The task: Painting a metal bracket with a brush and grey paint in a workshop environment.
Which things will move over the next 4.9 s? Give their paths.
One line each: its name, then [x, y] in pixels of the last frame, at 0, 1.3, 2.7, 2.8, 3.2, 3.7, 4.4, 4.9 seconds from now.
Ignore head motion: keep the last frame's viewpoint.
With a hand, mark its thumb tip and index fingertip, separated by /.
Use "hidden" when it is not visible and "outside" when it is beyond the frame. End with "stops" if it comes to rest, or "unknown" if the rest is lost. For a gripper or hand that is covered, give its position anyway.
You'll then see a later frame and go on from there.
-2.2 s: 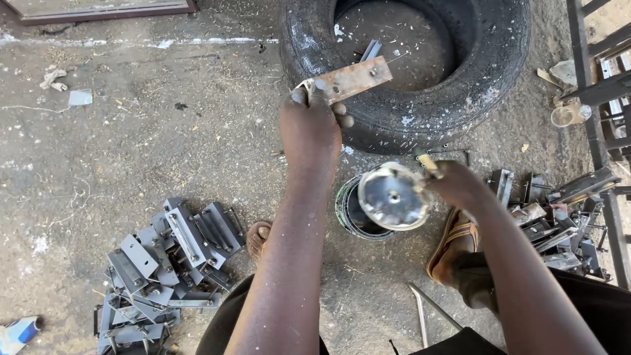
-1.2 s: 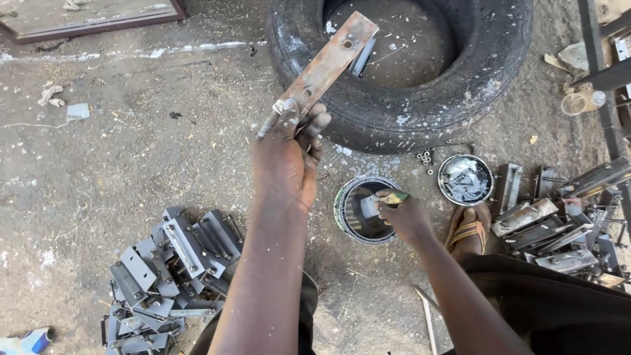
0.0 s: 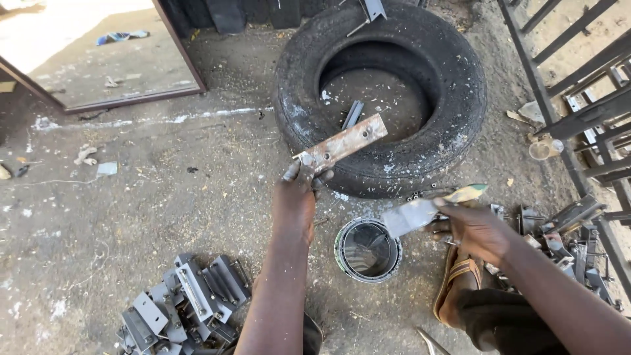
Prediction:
metal angle bracket with holes: [341, 145] [383, 163] [384, 175] [388, 179] [377, 165] [388, 160] [390, 169] [389, 170]
paintbrush with yellow and green handle: [434, 207] [467, 145] [494, 140] [489, 143] [501, 135] [445, 153] [434, 158] [445, 154]
left hand: [307, 169]/[316, 163] [343, 173]/[349, 180] [341, 193]/[346, 186] [345, 195]/[350, 192] [350, 196]/[363, 188] [349, 193]/[359, 186] [365, 182]/[373, 188] [359, 183]/[367, 188]
right hand: [439, 202]/[426, 205] [443, 152]/[442, 144] [474, 139]/[470, 129] [467, 142]/[463, 130] [483, 135]/[480, 123] [430, 155]/[424, 144] [419, 159]/[412, 148] [427, 158]/[424, 144]

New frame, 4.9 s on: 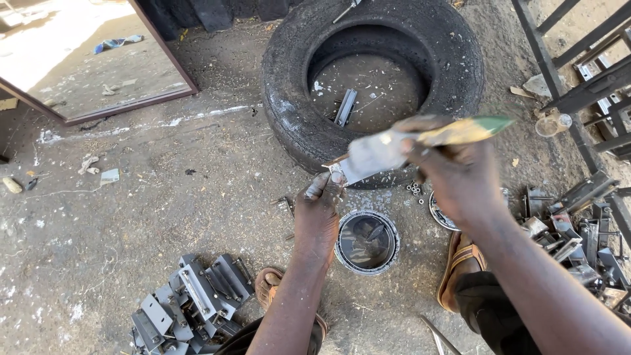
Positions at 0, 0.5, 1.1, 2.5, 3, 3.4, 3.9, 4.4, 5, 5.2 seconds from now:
metal angle bracket with holes: [371, 161] [373, 161] [360, 155] [352, 153] [365, 155] [347, 154] [330, 161] [320, 151] [326, 152] [342, 154]
paintbrush with yellow and green handle: [424, 141] [435, 134] [453, 135] [478, 119] [431, 142] [491, 112] [402, 200] [362, 227] [409, 217] [458, 175]
left hand: [340, 176]/[349, 181] [342, 176]/[350, 177] [317, 178]/[323, 167] [310, 172]/[316, 170] [321, 174]/[326, 176] [310, 174]/[314, 167] [295, 176]/[297, 167] [287, 165]/[287, 151] [292, 175]/[291, 163] [307, 181]/[308, 169]
right hand: [405, 146]/[402, 132] [417, 145]/[416, 131] [453, 141]/[440, 116] [456, 130]/[457, 116] [417, 160]/[415, 146] [465, 112]/[462, 100] [399, 204]/[399, 199] [358, 232]/[362, 242] [410, 216]/[410, 217] [456, 171]/[446, 169]

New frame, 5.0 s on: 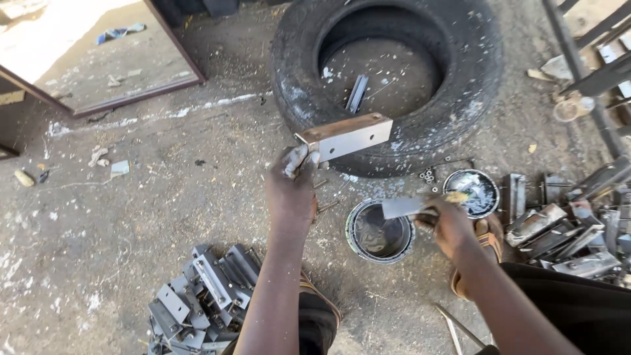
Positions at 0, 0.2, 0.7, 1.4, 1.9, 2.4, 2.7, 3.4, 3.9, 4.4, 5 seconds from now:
metal angle bracket with holes: [345, 137] [362, 139] [403, 152] [396, 159] [380, 188] [393, 205] [384, 195] [378, 191] [380, 187] [410, 215] [408, 198]
paintbrush with yellow and green handle: [426, 204] [480, 159] [463, 133] [474, 133] [445, 167] [439, 172] [476, 171] [459, 161] [468, 160] [425, 165] [440, 156]
left hand: [310, 161]/[309, 149] [326, 167]/[327, 155] [360, 185]/[364, 169] [349, 180]/[354, 168] [337, 204]/[345, 193] [350, 214]/[355, 205] [335, 207]/[339, 198] [334, 202]/[338, 190] [336, 200]/[338, 192] [374, 223]/[383, 215] [361, 208]/[369, 198]
right hand: [427, 202]/[426, 204] [479, 155]/[467, 153] [455, 135]/[456, 140] [465, 132]/[459, 133] [439, 166]/[430, 171] [443, 181]/[431, 171] [476, 174]/[468, 175] [455, 165]/[446, 155] [465, 161]/[460, 153] [428, 167]/[412, 154] [440, 157]/[429, 153]

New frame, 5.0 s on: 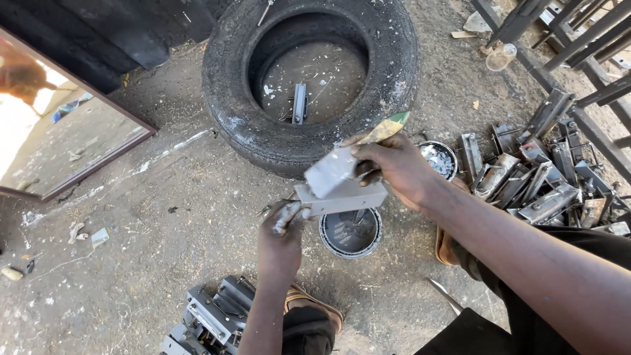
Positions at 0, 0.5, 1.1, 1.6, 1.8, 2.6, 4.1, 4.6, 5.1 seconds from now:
metal angle bracket with holes: [342, 198] [316, 192] [280, 225] [278, 224] [272, 212] [267, 179] [279, 177] [301, 174] [300, 170]
paintbrush with yellow and green handle: [357, 152] [364, 146] [371, 134] [369, 133] [365, 134] [361, 160] [382, 147] [331, 167] [331, 160]
left hand: [302, 220]/[308, 208] [284, 214]/[284, 206] [279, 241]/[277, 233] [285, 231]/[281, 234] [259, 229]/[246, 220] [262, 212]/[269, 216] [252, 206]/[253, 201] [270, 207]/[279, 201] [272, 201]/[279, 201]
right hand: [354, 155]/[349, 151] [357, 154]/[356, 162] [372, 148]/[359, 141] [369, 145]/[357, 135] [366, 145]/[354, 135] [359, 169]/[358, 166] [382, 142]/[383, 143] [325, 173]/[323, 173] [326, 168]/[322, 171]

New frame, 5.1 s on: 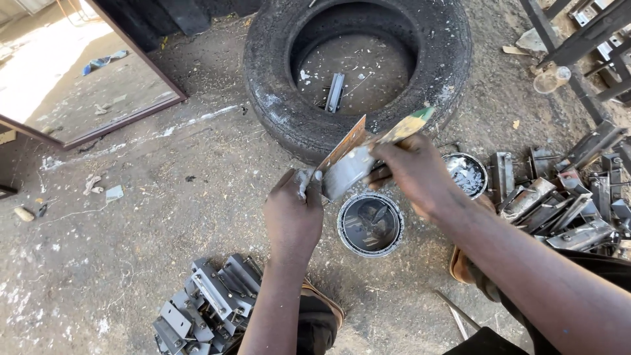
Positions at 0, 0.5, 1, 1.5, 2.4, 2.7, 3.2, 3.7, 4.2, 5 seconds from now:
metal angle bracket with holes: [342, 153] [341, 151] [344, 162] [361, 162] [355, 159] [359, 157] [350, 153] [353, 161] [360, 174] [362, 174]
paintbrush with yellow and green handle: [378, 148] [377, 143] [385, 146] [424, 113] [460, 101] [463, 98] [454, 114] [423, 135] [417, 140] [409, 135]
right hand: [371, 154]/[364, 158] [373, 149]/[367, 153] [407, 131]/[405, 119] [420, 123]/[415, 109] [448, 108]/[445, 99] [456, 105]/[451, 97] [447, 121]/[441, 112] [428, 150]/[418, 141] [414, 150]/[402, 134] [416, 157]/[406, 147]

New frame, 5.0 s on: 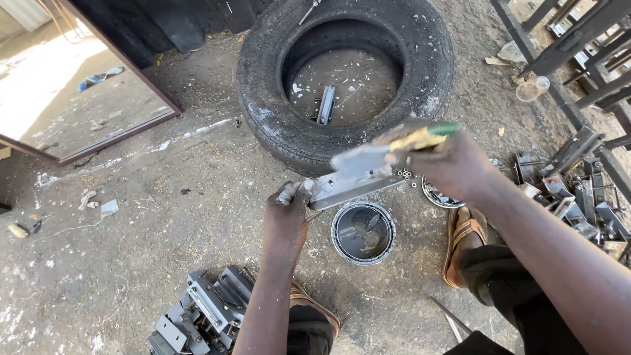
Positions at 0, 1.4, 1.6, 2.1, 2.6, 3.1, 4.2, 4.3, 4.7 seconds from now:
metal angle bracket with holes: [353, 185] [340, 179] [341, 180] [344, 181] [359, 185] [354, 182] [350, 184] [350, 185] [361, 201]
paintbrush with yellow and green handle: [394, 148] [421, 142] [422, 142] [430, 131] [395, 155] [417, 136] [403, 151] [429, 140] [381, 171]
left hand: [308, 191]/[315, 192] [288, 184]/[295, 182] [293, 180]/[299, 185] [292, 189]/[301, 187] [313, 193]/[321, 191] [310, 186]/[317, 183] [305, 188]/[309, 182] [307, 191]/[311, 183] [317, 193]/[319, 193]
right hand: [401, 169]/[392, 159] [422, 152]/[422, 127] [417, 156]/[405, 145] [424, 146]/[416, 124] [391, 175]/[379, 167] [416, 144]/[407, 136] [402, 164]/[395, 156] [410, 147]/[421, 151] [379, 172]/[366, 170]

